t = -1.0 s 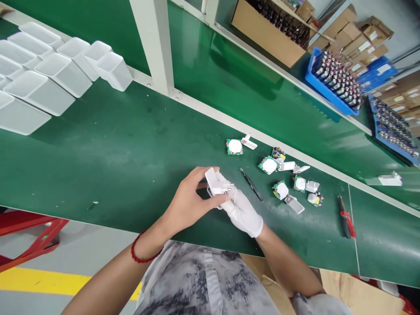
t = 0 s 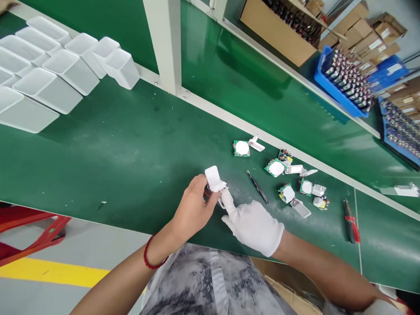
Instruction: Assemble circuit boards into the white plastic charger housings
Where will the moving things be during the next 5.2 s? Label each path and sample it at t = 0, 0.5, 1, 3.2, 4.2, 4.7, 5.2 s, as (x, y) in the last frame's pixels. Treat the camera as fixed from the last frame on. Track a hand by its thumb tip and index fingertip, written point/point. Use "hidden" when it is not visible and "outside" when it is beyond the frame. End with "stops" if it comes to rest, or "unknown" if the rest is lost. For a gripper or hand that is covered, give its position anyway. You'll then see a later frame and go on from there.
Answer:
white charger housing with plug cap: (215, 186) (226, 193) (268, 197) (378, 100) stops
white plastic charger housing: (28, 112) (28, 112) (28, 112) hidden (229, 186) (237, 191) (239, 194)
green circuit board with white pad: (241, 149) (241, 149) (241, 149) (243, 147) (249, 191) (244, 193) (244, 195)
left hand: (218, 188)/(216, 189) (220, 187)/(217, 186) (246, 205)/(244, 183) unknown
right hand: (227, 216)/(221, 192) (252, 205)/(255, 180) (251, 194)/(241, 172) (251, 159)/(244, 138) (252, 205)/(257, 176) (251, 199)/(254, 188) (255, 201)/(257, 195)

